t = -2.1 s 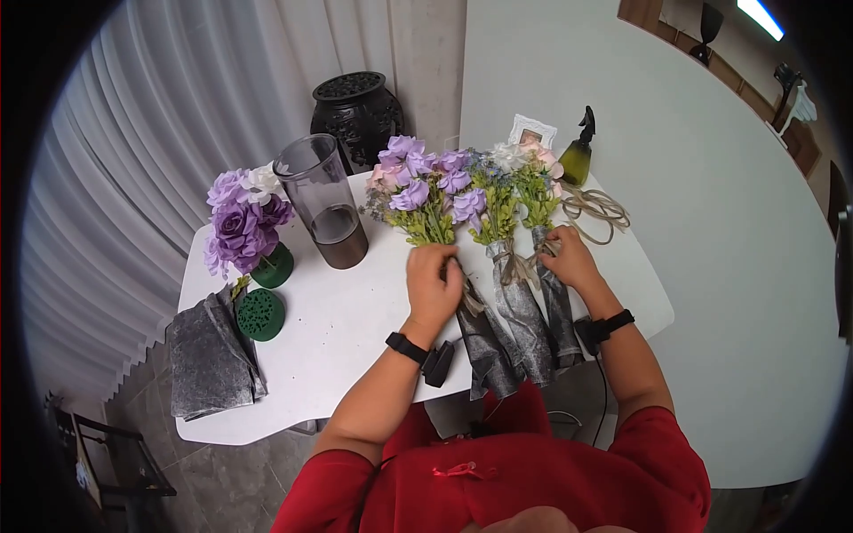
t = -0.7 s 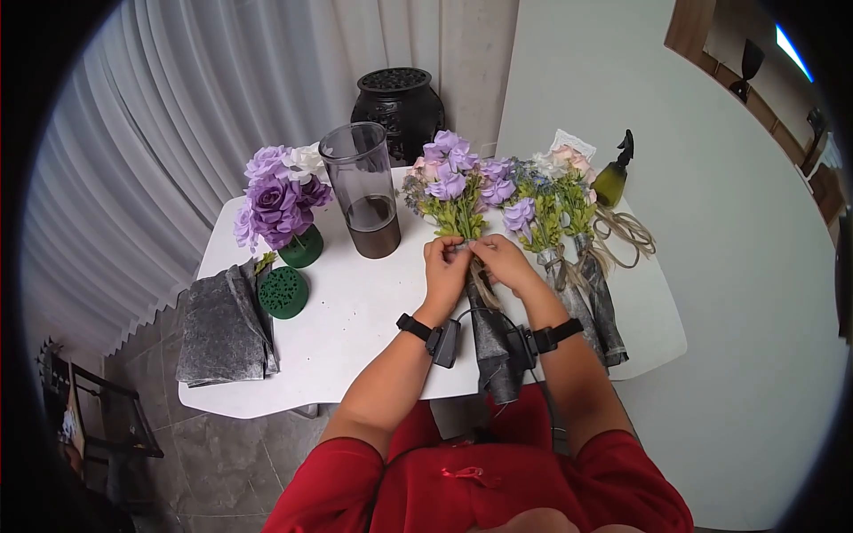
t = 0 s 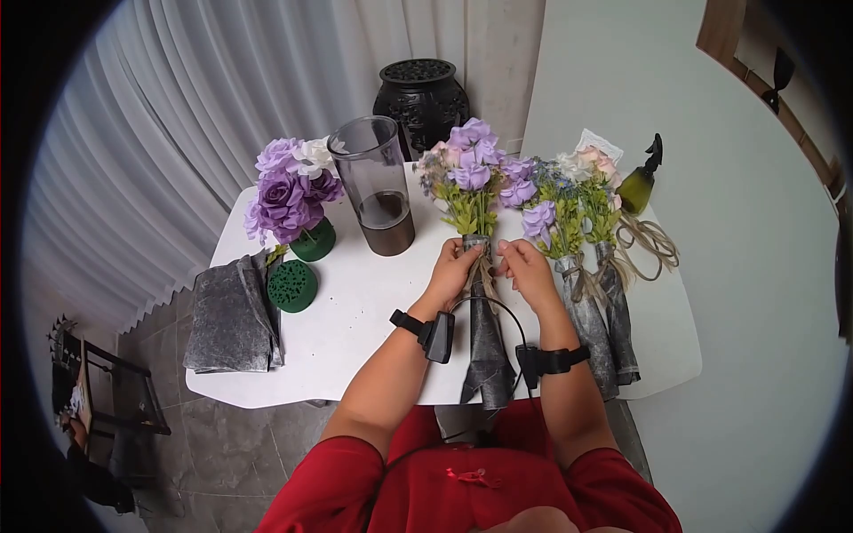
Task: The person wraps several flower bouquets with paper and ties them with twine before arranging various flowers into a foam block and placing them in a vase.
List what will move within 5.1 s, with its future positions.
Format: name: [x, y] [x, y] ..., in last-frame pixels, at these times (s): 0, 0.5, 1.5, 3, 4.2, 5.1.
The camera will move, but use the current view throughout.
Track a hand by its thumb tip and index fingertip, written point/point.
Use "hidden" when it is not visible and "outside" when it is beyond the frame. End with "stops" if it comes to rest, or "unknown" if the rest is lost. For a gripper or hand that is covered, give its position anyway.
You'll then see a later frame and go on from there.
lilac and pink flower bouquet: [467, 176] [473, 176] [467, 151] [468, 165] [466, 173] [474, 155]
left hand: [479, 245]/[476, 246] [469, 238]/[468, 239] [462, 234]/[474, 225] [466, 237]/[478, 225] [470, 240]/[478, 238] [482, 242]/[472, 219]

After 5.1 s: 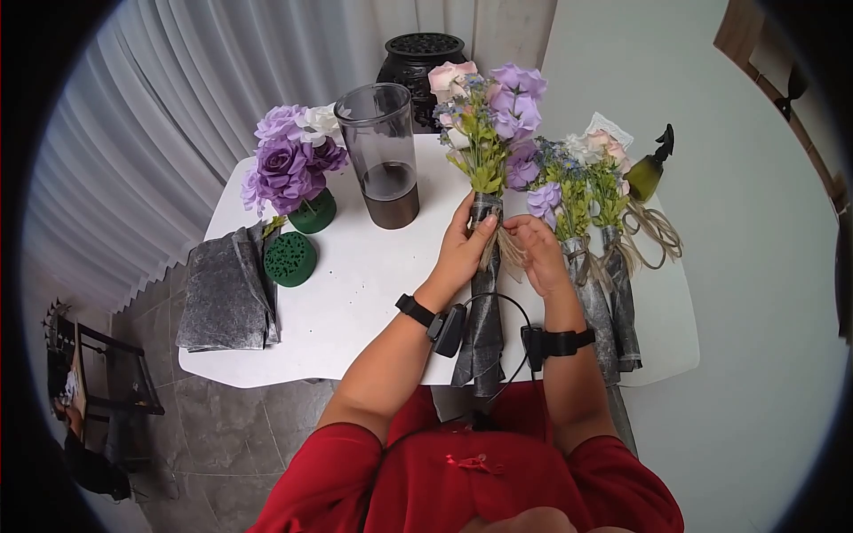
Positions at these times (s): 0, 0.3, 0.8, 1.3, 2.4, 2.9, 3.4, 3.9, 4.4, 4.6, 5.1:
left hand: [492, 218]/[481, 194] [494, 220]/[472, 192] [486, 222]/[471, 191] [478, 219]/[480, 195] [473, 215]/[480, 195] [479, 213]/[482, 198] [483, 217]/[491, 205] [483, 214]/[493, 208] [481, 218]/[489, 206] [486, 222]/[485, 197] [488, 217]/[476, 188]
right hand: [519, 227]/[508, 224] [508, 236]/[503, 224] [503, 235]/[501, 225] [504, 235]/[501, 226] [500, 233]/[496, 228] [497, 235]/[497, 231] [506, 229]/[504, 227] [510, 224]/[506, 228] [518, 221]/[512, 219] [505, 229]/[507, 219] [508, 233]/[510, 215]

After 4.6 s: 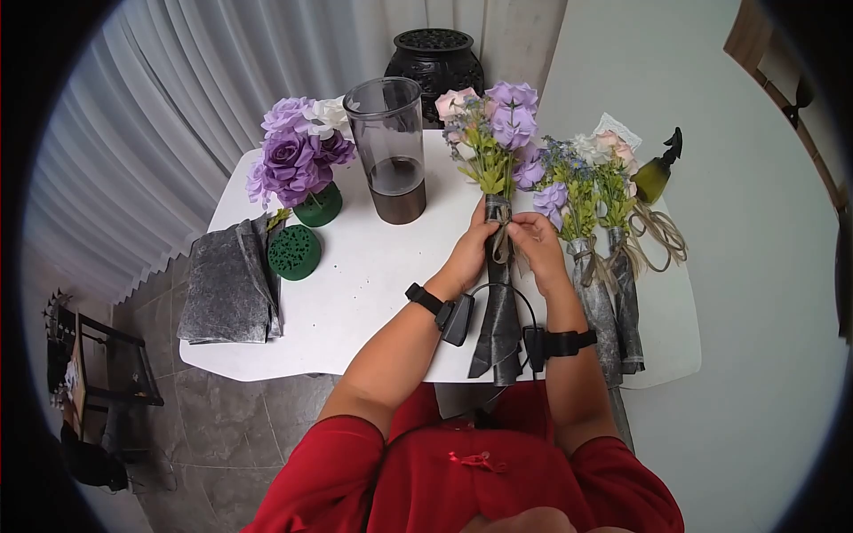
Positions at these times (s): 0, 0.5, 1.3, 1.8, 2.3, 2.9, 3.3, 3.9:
lilac and pink flower bouquet: [493, 137] [499, 131] [482, 154] [483, 155] [477, 155] stops
left hand: [493, 220]/[493, 195] [496, 215]/[484, 185] [500, 250]/[496, 233] [496, 246]/[498, 233] [491, 242]/[492, 232] stops
right hand: [512, 227]/[514, 217] [515, 232]/[518, 213] [512, 227]/[510, 224] [522, 219]/[516, 215] [509, 231]/[508, 227] [506, 233]/[505, 225] [503, 241]/[502, 236] [502, 241]/[503, 241]

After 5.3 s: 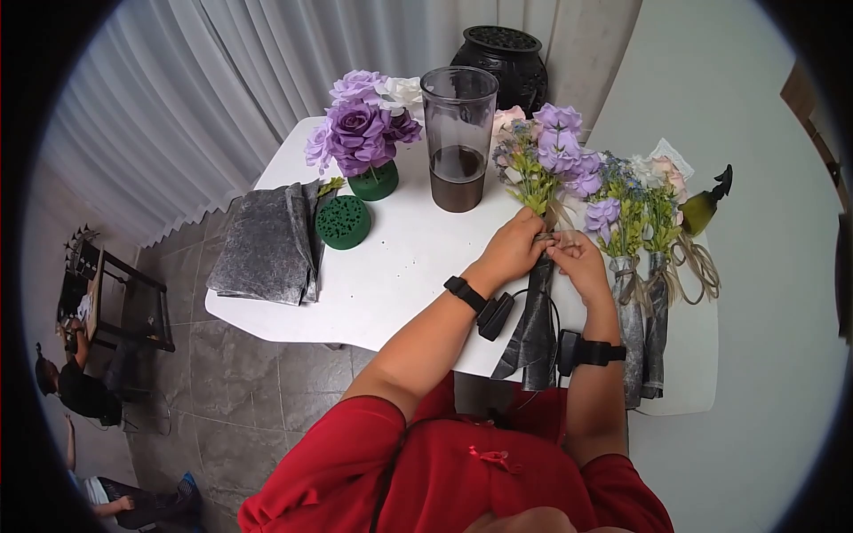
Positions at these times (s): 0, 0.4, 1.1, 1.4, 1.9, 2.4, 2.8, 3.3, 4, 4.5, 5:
lilac and pink flower bouquet: [540, 157] [543, 160] [546, 162] [547, 162] [544, 158] [546, 160] [542, 159] [541, 159] [531, 144] [529, 138] [544, 151]
dark gray wrapping paper sheet: [536, 316] [535, 319] [533, 323] [533, 322] [535, 318] [529, 316] [533, 314] [533, 313] [524, 295] [511, 286] [537, 294]
jute twine tie: [553, 229] [557, 234] [540, 223] [541, 222] [535, 236] [544, 235] [559, 230] [564, 256] [557, 247] [551, 253] [518, 214]
left hand: [544, 244]/[538, 234] [549, 248]/[541, 238] [538, 244]/[541, 226] [540, 242]/[541, 224] [536, 234]/[535, 222] [545, 239]/[531, 232] [523, 209]/[514, 211] [549, 233]/[518, 233] [533, 210]/[532, 213] [524, 199]/[530, 208] [514, 199]/[505, 204]
right hand: [549, 250]/[553, 238] [551, 253]/[554, 245] [553, 259]/[554, 251] [550, 258]/[551, 250] [558, 244]/[558, 254] [561, 240]/[555, 249] [590, 230]/[579, 236] [580, 231]/[577, 237] [583, 256]/[573, 235] [566, 248]/[559, 244] [545, 251]/[542, 240]

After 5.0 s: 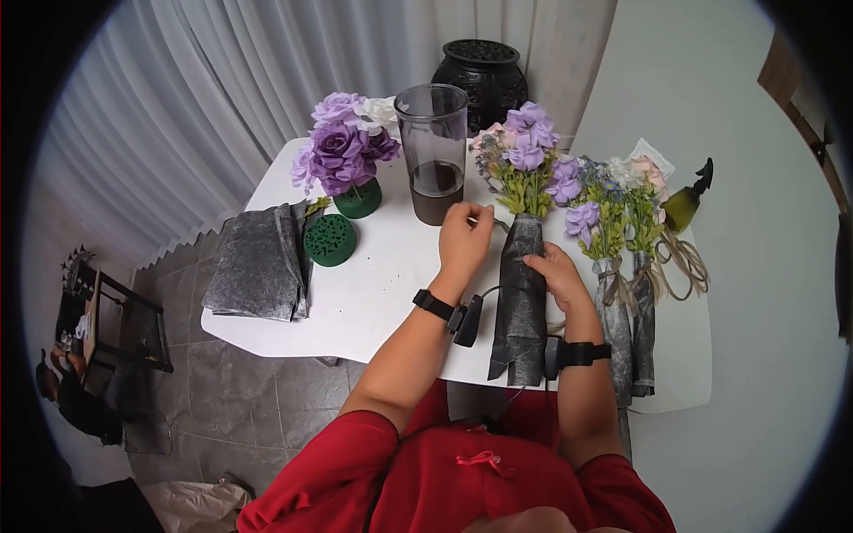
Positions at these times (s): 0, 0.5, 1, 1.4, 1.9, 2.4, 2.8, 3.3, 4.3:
jute twine tie: [498, 224] [481, 222] stops
purple and white flowers in green foam base: [345, 152] [344, 152] [340, 137] [327, 127] stops
tall glass vase: [433, 153] [433, 153] [433, 153] [433, 153] [433, 153] [433, 153] [433, 153] [423, 149] [406, 145]
round green foam block: [329, 240] [329, 240] [329, 240] [329, 240] [333, 230] [336, 224] [327, 224] stops
left hand: [491, 209]/[483, 214] [376, 214]/[374, 192] [358, 181]/[359, 174] [341, 161]/[338, 159] [355, 181]/[351, 169] [352, 238]/[347, 206] [433, 213]/[384, 169] [446, 195]/[401, 154] [484, 279]/[489, 275]

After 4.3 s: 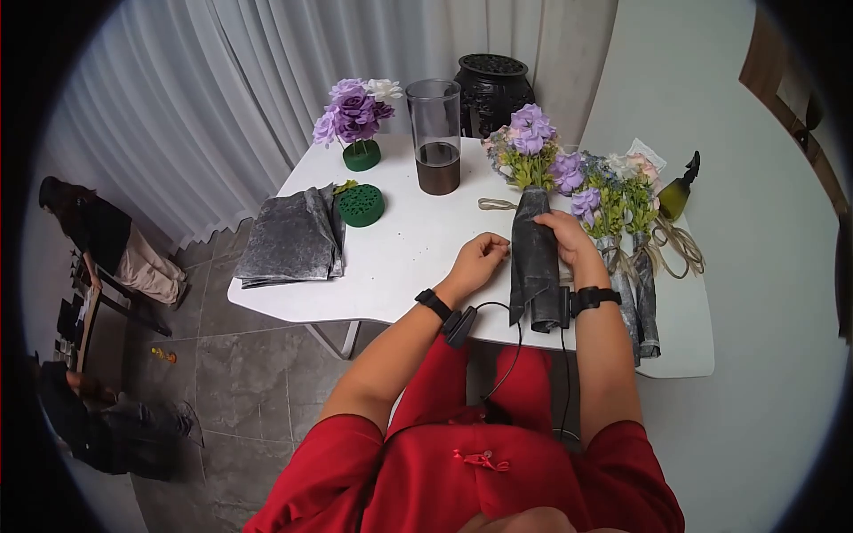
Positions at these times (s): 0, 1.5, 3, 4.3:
lilac and pink flower bouquet: [525, 148] [499, 155] [509, 152] [500, 157]
dark gray wrapping paper sheet: [534, 261] [492, 273] [506, 266] [522, 270]
left hand: [504, 247]/[507, 246] [501, 243]/[492, 217] [471, 199]/[491, 201] [515, 239]/[495, 222]
right hand: [537, 216]/[532, 216] [502, 229]/[501, 229] [520, 214]/[512, 206] [526, 228]/[518, 218]

